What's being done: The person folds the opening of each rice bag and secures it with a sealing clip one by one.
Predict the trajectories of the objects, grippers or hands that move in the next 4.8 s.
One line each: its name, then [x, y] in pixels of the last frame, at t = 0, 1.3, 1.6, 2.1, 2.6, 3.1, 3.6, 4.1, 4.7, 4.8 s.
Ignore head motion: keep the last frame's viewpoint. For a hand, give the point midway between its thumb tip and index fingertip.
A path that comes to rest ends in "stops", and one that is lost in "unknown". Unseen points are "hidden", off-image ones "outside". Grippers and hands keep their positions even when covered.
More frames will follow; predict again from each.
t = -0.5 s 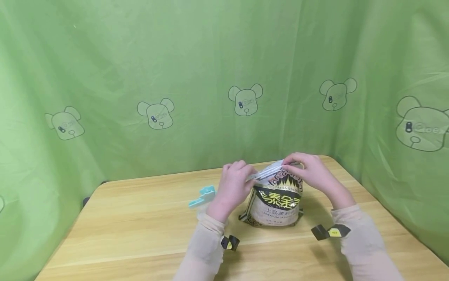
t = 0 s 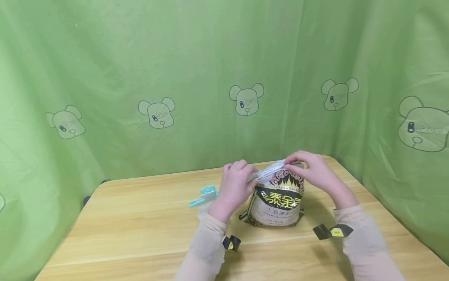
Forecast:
left hand: [268, 175] [265, 175] [266, 174] [269, 172] [270, 172] [270, 172] [271, 171] [273, 171] stops
right hand: [296, 165] [302, 161] stops

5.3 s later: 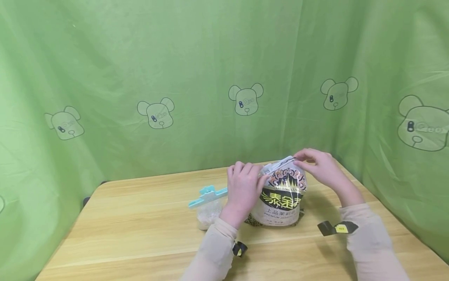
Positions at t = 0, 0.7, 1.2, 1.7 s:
left hand: [277, 170] [274, 170] [268, 169] [248, 161]

